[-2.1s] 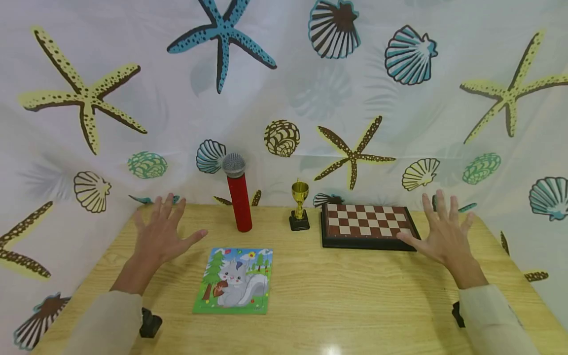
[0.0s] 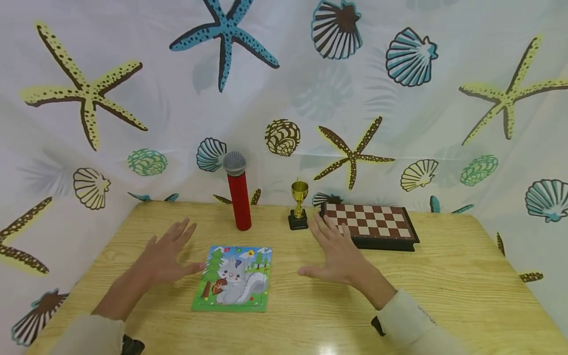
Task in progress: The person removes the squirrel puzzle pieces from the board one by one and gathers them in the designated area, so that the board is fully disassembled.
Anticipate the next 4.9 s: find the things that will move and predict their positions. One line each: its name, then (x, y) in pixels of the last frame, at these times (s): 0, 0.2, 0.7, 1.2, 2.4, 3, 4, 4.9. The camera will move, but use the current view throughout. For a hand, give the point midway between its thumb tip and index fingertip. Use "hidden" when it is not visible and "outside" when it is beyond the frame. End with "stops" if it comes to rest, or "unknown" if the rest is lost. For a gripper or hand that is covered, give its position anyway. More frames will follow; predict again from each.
squirrel puzzle board: (233, 278) (233, 278) (233, 278) (236, 279) (286, 288) (297, 290) stops
puzzle piece with yellow flower and small trees: (254, 259) (254, 259) (254, 259) (257, 260) (304, 268) (315, 270) stops
puzzle piece with blue sky and ear tips: (236, 257) (236, 257) (236, 257) (240, 258) (287, 265) (296, 268) stops
puzzle piece with large green treetop: (217, 259) (217, 259) (217, 259) (221, 260) (268, 267) (278, 269) stops
puzzle piece with squirrel tail: (251, 277) (251, 277) (251, 277) (255, 278) (304, 287) (316, 290) stops
puzzle piece with squirrel face: (233, 275) (233, 275) (233, 275) (236, 276) (286, 285) (297, 287) hidden hidden
left hand: (195, 237) (199, 245) (208, 258) (211, 264) (250, 272) (259, 273) (295, 284) unknown
right hand: (288, 236) (275, 244) (254, 268) (254, 275) (296, 279) (306, 275) (303, 255) (300, 255)

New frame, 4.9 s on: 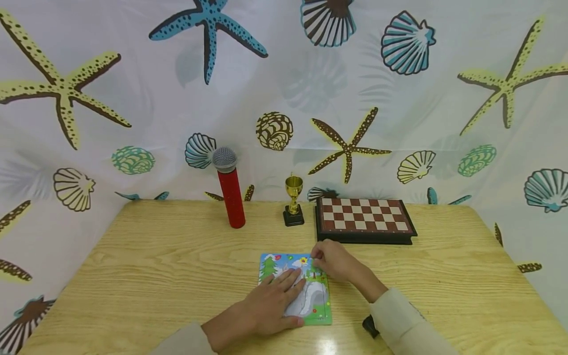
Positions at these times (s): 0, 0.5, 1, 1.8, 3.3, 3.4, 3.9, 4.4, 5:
puzzle piece with yellow flower and small trees: (311, 268) (312, 267) (314, 264) (369, 260) (395, 264) stops
right hand: (296, 252) (296, 250) (301, 245) (348, 241) (369, 245) (367, 244) (329, 241) (291, 247) (284, 253)

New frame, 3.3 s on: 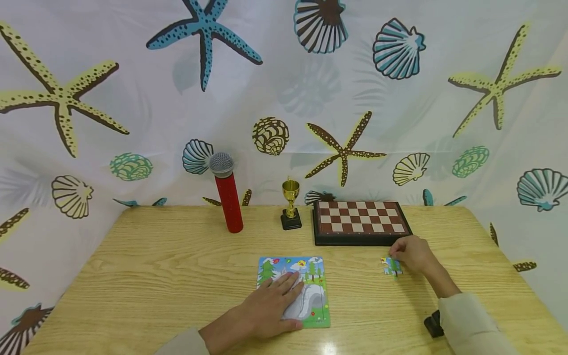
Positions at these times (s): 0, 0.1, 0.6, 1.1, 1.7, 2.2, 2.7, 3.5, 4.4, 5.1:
puzzle piece with blue sky and ear tips: (291, 267) (291, 267) (291, 267) (291, 267) (291, 267) (291, 268) (290, 267) (304, 267) (365, 261) (366, 265)
right hand: (366, 247) (364, 246) (326, 244) (289, 250) (282, 256) (281, 254) (281, 253) (296, 251) (347, 246) (347, 250)

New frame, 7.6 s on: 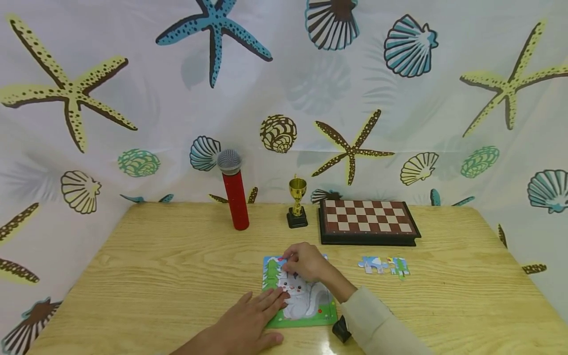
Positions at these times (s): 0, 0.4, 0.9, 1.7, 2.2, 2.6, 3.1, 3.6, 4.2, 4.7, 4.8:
puzzle piece with large green treetop: (276, 269) (276, 269) (280, 268) (326, 265) (345, 265) stops
left hand: (272, 302) (272, 303) (272, 303) (272, 302) (272, 303) (272, 303) (274, 298) (287, 301) (295, 303) (295, 303) unknown
right hand: (268, 254) (269, 251) (276, 249) (315, 248) (330, 247) (332, 248) (329, 248) (309, 260) (303, 268) stops

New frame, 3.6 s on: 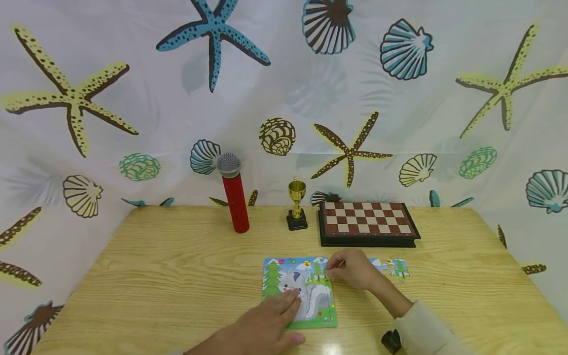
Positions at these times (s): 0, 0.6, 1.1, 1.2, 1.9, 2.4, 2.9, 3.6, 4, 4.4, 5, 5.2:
puzzle piece with squirrel tail: (318, 290) (318, 290) (318, 290) (318, 290) (319, 288) (334, 284) (364, 286) (398, 291) (405, 292) stops
right hand: (309, 262) (303, 270) (304, 269) (304, 268) (308, 266) (323, 263) (350, 265) (377, 270) (384, 272) (384, 272) (359, 265) (341, 264)

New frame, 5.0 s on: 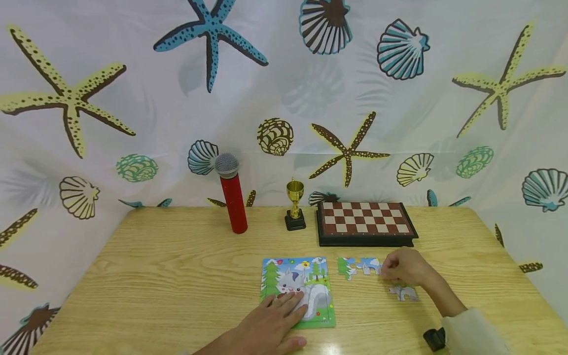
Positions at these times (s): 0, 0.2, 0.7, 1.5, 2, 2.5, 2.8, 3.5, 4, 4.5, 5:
puzzle piece with squirrel face: (296, 287) (296, 287) (296, 287) (296, 289) (295, 289) (298, 287) (311, 283) (349, 284) (367, 290) (377, 290) (378, 288)
left hand: (292, 307) (290, 307) (279, 305) stops
right hand: (358, 265) (340, 264) (302, 262) (281, 268) (281, 265) (285, 261) (295, 258) (329, 257) (345, 262) (350, 264) (351, 259)

